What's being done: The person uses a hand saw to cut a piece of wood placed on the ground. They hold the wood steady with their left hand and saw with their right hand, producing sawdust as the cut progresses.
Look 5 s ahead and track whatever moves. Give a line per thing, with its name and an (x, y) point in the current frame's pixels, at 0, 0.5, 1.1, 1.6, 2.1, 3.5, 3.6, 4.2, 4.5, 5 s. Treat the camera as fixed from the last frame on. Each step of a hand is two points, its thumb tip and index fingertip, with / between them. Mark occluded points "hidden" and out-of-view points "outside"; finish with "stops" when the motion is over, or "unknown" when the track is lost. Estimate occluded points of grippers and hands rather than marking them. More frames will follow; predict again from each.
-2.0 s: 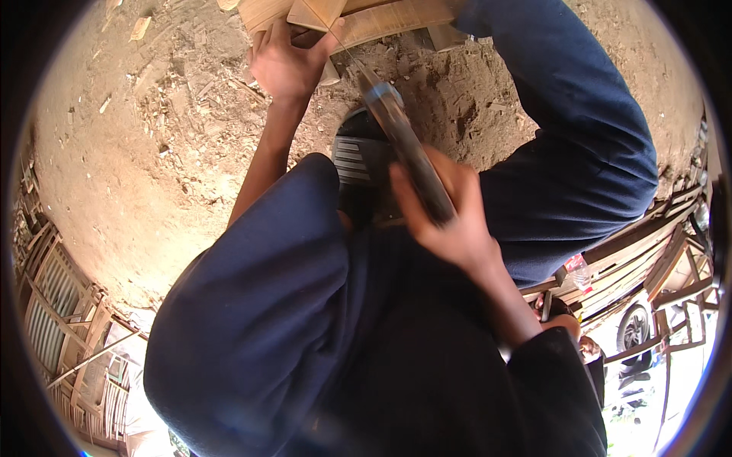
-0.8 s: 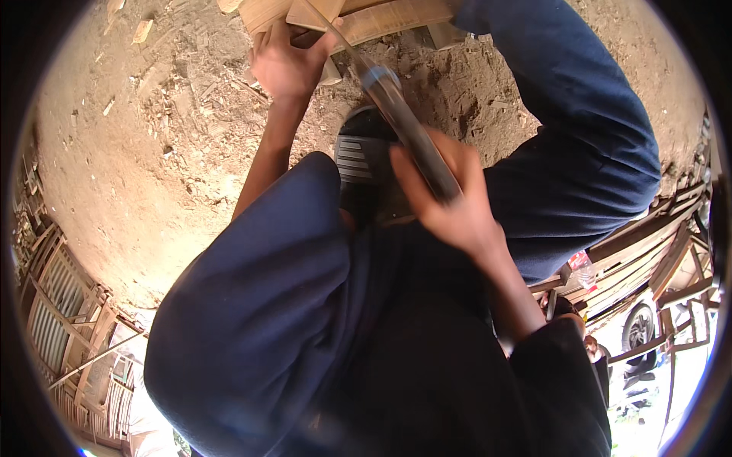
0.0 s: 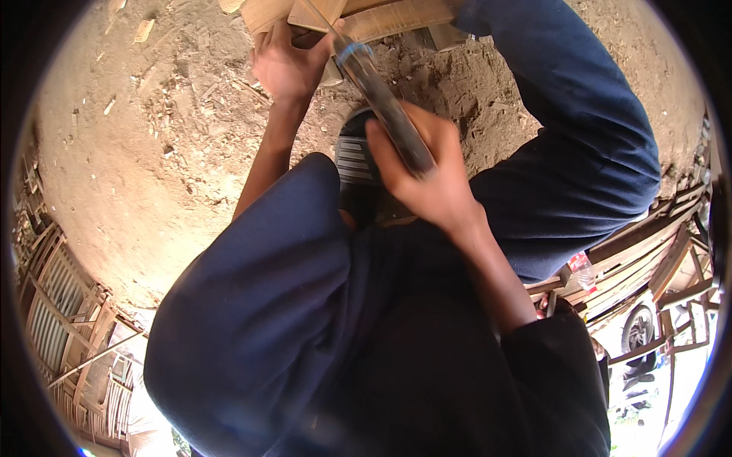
hand saw with dark handle and blue band: (352, 54) (356, 58) (383, 102) (354, 48) (362, 72) (426, 55) (401, 23) (441, 75) (407, 33) (433, 65)
left hand: (344, 31)/(299, 32) (347, 36)/(295, 29) (345, 32)/(296, 25) (347, 33)/(298, 28) (351, 30)/(302, 30) (349, 14)/(300, 9) (347, 15)/(300, 15) stops
right hand: (378, 143)/(380, 142) (386, 152)/(390, 151) (392, 166)/(401, 173) (382, 138)/(389, 143) (394, 155)/(399, 160) (440, 124)/(445, 130) (429, 105)/(434, 111) (449, 135)/(452, 142) (435, 113)/(436, 116) (443, 134)/(443, 130)

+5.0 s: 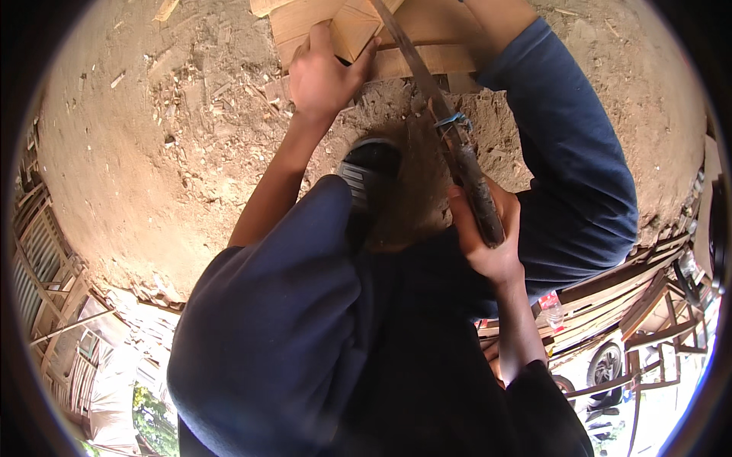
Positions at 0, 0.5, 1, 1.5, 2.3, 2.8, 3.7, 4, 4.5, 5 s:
hand saw with dark handle and blue band: (451, 121) (430, 80) (411, 42) (431, 78) (443, 91) (455, 119) (415, 44) (442, 109) (417, 52) (427, 60)
right hand: (447, 189)/(447, 184) (440, 161)/(440, 163) (430, 136)/(426, 131) (445, 158)/(446, 159) (447, 169)/(443, 161) (455, 184)/(451, 179) (432, 136)/(430, 136) (443, 174)/(445, 177) (431, 144)/(433, 148) (441, 147)/(442, 147)

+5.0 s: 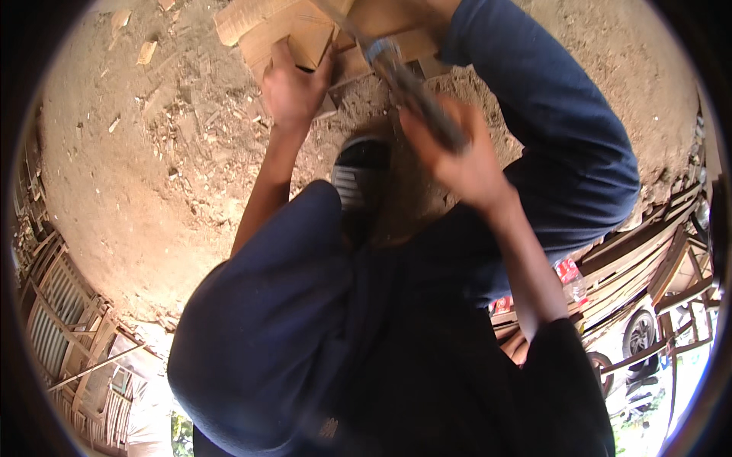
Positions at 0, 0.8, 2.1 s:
hand saw with dark handle and blue band: (380, 50) (380, 62) (417, 122)
left hand: (338, 47)/(293, 43) (203, 409)/(230, 374) (333, 43)/(298, 36)
right hand: (411, 129)/(414, 130) (411, 143)/(411, 140) (424, 179)/(428, 183)

